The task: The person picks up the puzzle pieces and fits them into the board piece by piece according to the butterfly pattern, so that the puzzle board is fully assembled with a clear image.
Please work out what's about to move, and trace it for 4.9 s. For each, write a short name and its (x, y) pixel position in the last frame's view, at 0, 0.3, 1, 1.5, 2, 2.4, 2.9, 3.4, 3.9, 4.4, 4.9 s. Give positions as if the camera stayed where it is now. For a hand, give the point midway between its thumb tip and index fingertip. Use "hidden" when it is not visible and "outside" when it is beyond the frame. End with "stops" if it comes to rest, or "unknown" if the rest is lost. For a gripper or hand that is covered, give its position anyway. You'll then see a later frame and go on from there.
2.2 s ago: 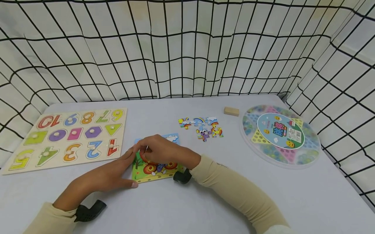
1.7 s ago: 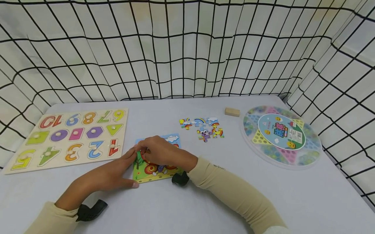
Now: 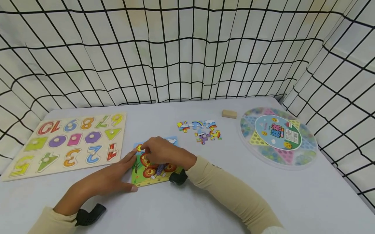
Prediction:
puzzle piece with purple butterfly face: (202, 136) (202, 136) hidden hidden (201, 136) (201, 136) (201, 137) (199, 138) (199, 139) (192, 139) (182, 140)
right hand: (137, 152) (145, 145) (167, 139) (179, 138) (189, 135) (194, 134) (195, 135) (192, 132) (190, 132) (185, 132) (174, 135)

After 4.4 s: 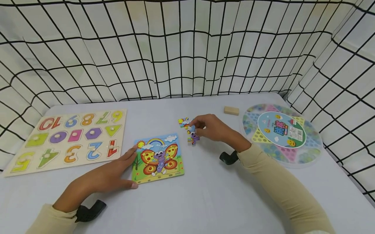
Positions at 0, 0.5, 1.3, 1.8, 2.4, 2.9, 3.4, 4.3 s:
puzzle piece with purple butterfly face: (193, 136) (182, 138) (168, 148) (159, 153) stops
right hand: (185, 129) (174, 132) (160, 138) (153, 145) (149, 147) (148, 147) (147, 152) (147, 154)

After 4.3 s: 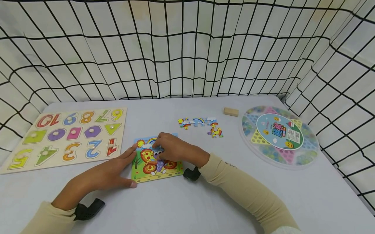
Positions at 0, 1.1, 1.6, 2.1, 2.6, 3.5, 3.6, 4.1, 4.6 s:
right hand: (147, 153) (166, 140) (184, 135) (203, 132) (212, 129) (210, 130) (211, 130) (212, 131) (208, 130)

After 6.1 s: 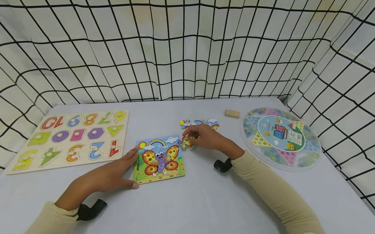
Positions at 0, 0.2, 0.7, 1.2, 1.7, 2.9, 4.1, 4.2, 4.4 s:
puzzle piece with yellow wing and purple tab: (187, 142) (182, 143) (173, 150) (172, 152) (172, 152) (171, 155) stops
right hand: (179, 139) (175, 139) (166, 143) (163, 149) (162, 151) (161, 153) (178, 123) stops

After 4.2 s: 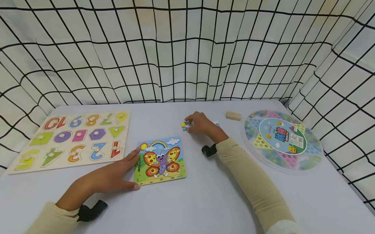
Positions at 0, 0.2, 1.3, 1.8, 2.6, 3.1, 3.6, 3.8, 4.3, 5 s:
puzzle piece with sun: (186, 125) (187, 126) (179, 126) (164, 132) (146, 144) (145, 146) stops
right hand: (179, 125) (179, 126) (172, 122) (157, 128) (140, 140) (138, 146) (138, 148) (138, 147) (141, 143) (174, 127)

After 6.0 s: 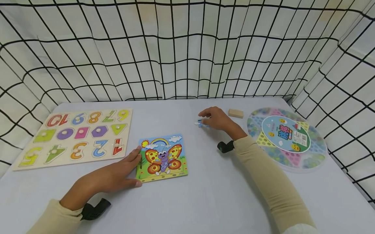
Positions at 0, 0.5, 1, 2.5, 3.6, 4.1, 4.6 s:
puzzle piece with rainbow: (200, 123) (201, 123) (201, 122) (198, 123) (178, 129) (171, 133) (161, 139)
right hand: (193, 118) (195, 119) (195, 122) (192, 119) (171, 125) (164, 128) (156, 135)

